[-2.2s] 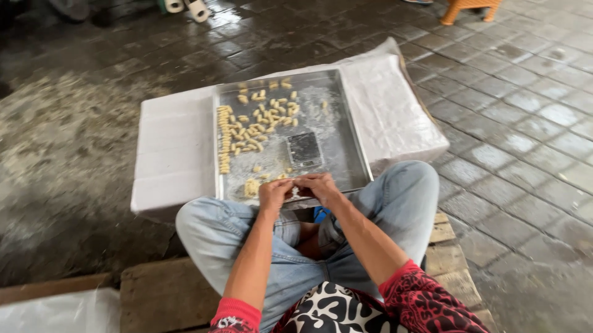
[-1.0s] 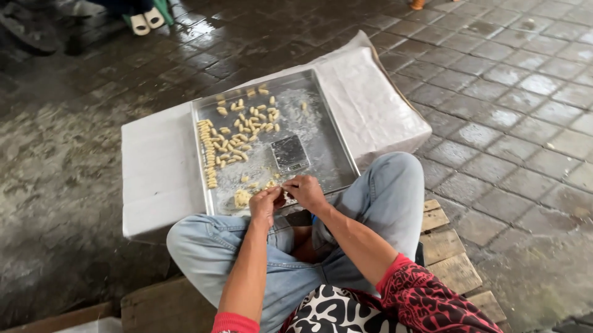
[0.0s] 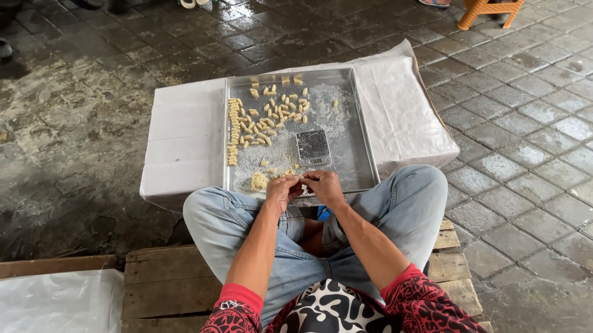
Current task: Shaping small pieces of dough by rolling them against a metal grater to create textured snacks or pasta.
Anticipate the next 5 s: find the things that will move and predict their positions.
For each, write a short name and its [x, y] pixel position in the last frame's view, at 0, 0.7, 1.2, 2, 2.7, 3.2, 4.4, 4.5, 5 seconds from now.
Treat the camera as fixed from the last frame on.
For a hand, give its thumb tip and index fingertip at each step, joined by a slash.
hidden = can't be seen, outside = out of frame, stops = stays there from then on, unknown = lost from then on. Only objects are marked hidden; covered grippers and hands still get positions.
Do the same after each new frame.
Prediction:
small yellow dough piece: [301, 179] [304, 174] [300, 180] [302, 177] [304, 169] [281, 154] [269, 149] stops
left hand: [298, 175]/[298, 176] [298, 171]/[298, 177] [302, 180]/[303, 185] [304, 181]/[304, 173] [300, 173]/[304, 161] [280, 159]/[283, 152] [282, 156]/[286, 154] [289, 169]/[293, 169] [296, 192]/[294, 191]
right hand: [301, 180]/[304, 176] [303, 178]/[303, 172] [299, 184]/[296, 178] [305, 172]/[302, 177] [306, 166]/[305, 168] [332, 173]/[334, 172] [325, 138]/[323, 134] [322, 136]/[324, 134] [318, 139]/[322, 139]

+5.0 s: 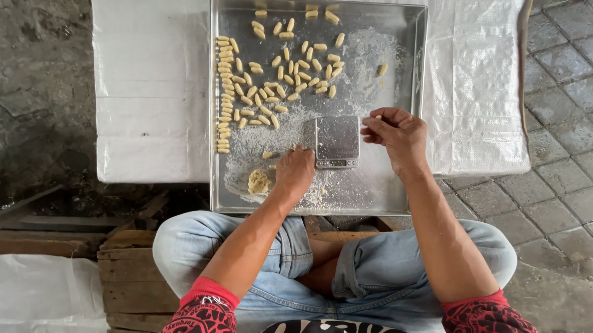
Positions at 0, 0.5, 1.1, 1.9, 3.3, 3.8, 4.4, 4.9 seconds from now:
small yellow dough piece: [378, 117] [369, 114] [333, 140] [331, 146] [337, 145] [323, 142] [322, 143] [325, 138]
left hand: [311, 166]/[308, 161] [309, 156]/[310, 155] [334, 148]/[331, 143] [291, 176]/[288, 172] [294, 164]/[295, 162] [321, 145]/[320, 137] [319, 139]/[317, 141] [321, 136]/[317, 129]
right hand: [368, 121]/[373, 116] [373, 124]/[377, 103] [334, 139]/[332, 141] [334, 145]/[332, 142] [341, 144]/[338, 140] [329, 146]/[327, 140] [327, 149]/[328, 140] [328, 142]/[329, 135]

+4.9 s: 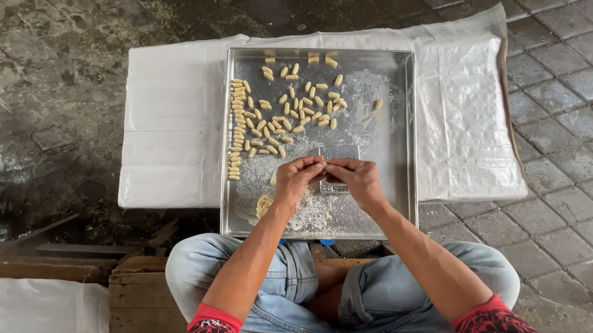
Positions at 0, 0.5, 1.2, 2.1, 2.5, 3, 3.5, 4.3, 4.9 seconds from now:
small yellow dough piece: [325, 166] [330, 163] [331, 167] [333, 167] [331, 167] [331, 167] [326, 165] [337, 162] [339, 158]
left hand: [322, 164]/[318, 158] [332, 164]/[328, 159] [328, 164]/[330, 166] [327, 169]/[326, 165] [326, 165]/[327, 166] [329, 167]/[332, 171] [332, 167]/[337, 170] [337, 168]/[340, 158] [337, 167]/[343, 155]
right hand: [328, 169]/[329, 163] [329, 171]/[328, 165] [326, 172]/[333, 165] [336, 170]/[337, 164] [336, 171]/[337, 161] [328, 175]/[331, 165] [320, 179]/[320, 163] [342, 158]/[335, 169] [340, 158]/[337, 167]

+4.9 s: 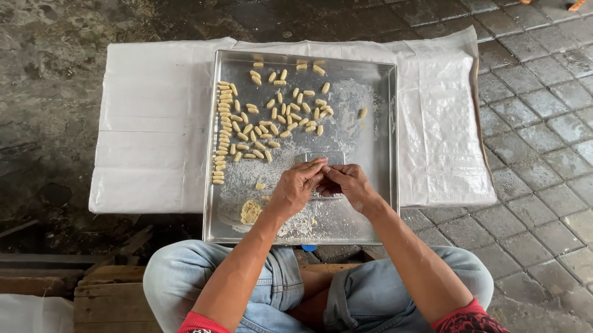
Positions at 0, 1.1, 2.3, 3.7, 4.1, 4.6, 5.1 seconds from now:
small yellow dough piece: [323, 167] [320, 175] [324, 168] [291, 141] [282, 129] stops
left hand: [322, 175]/[327, 164] [321, 177]/[325, 166] [316, 170]/[319, 166] [286, 154]/[291, 148] [282, 200]/[280, 191] [286, 193]/[282, 183] [301, 185]/[304, 172]
right hand: [324, 167]/[321, 176] [320, 174]/[315, 180] [334, 166]/[334, 163] [342, 158]/[344, 158] [332, 190]/[333, 188] [330, 169]/[326, 163] [308, 184]/[306, 176]

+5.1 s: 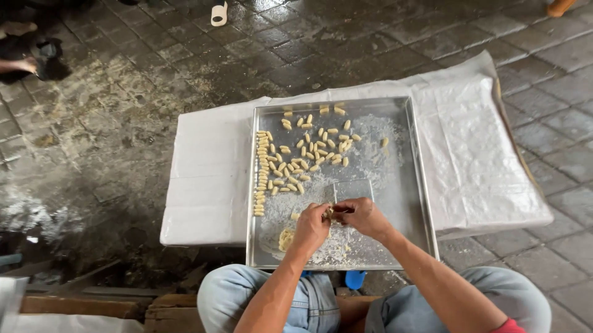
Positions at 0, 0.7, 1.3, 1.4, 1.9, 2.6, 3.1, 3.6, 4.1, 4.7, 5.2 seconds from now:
small yellow dough piece: [330, 214] [330, 209] [341, 196] [340, 197] [340, 201] [329, 204] [328, 208] [332, 205] [327, 209] [326, 206] [326, 204]
left hand: [328, 219]/[330, 208] [330, 217]/[330, 207] [311, 215]/[314, 209] [315, 226]/[314, 212] [329, 211]/[330, 202] [328, 209]/[326, 204] [323, 209]/[323, 207] [330, 211]/[329, 205] [324, 209]/[326, 208] [322, 207]/[324, 204] [323, 206]/[324, 203]
right hand: [332, 218]/[331, 210] [326, 214]/[326, 208] [341, 198]/[344, 193] [341, 199]/[345, 194] [342, 201]/[345, 198] [333, 209]/[334, 203] [331, 210]/[333, 206] [334, 207]/[338, 205] [327, 213]/[326, 211] [328, 207]/[332, 204] [323, 214]/[324, 201]

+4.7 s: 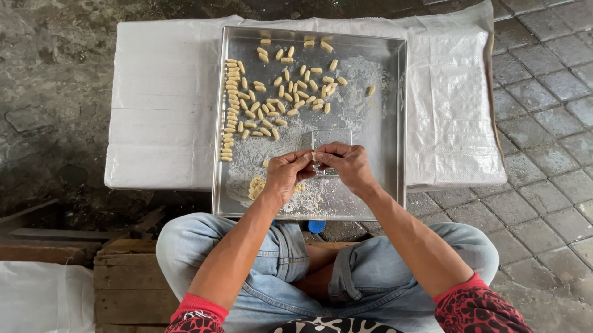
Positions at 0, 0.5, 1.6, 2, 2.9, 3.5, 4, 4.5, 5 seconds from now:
small yellow dough piece: [313, 154] [313, 152] [318, 153] [305, 158] [324, 154] [313, 153] [320, 160] [325, 159] [315, 151]
left hand: [308, 155]/[310, 151] [308, 154]/[309, 151] [313, 148]/[317, 149] [314, 161]/[303, 141] [322, 156]/[328, 147] [317, 159]/[318, 154] [323, 160]/[328, 162] [324, 158]/[327, 166] [314, 154]/[318, 154]
right hand: [317, 156]/[320, 153] [311, 163]/[312, 149] [322, 148]/[316, 162] [315, 168]/[309, 157] [325, 149]/[319, 164] [311, 167]/[311, 153] [315, 169]/[315, 157] [320, 166]/[318, 160] [334, 152]/[335, 154]

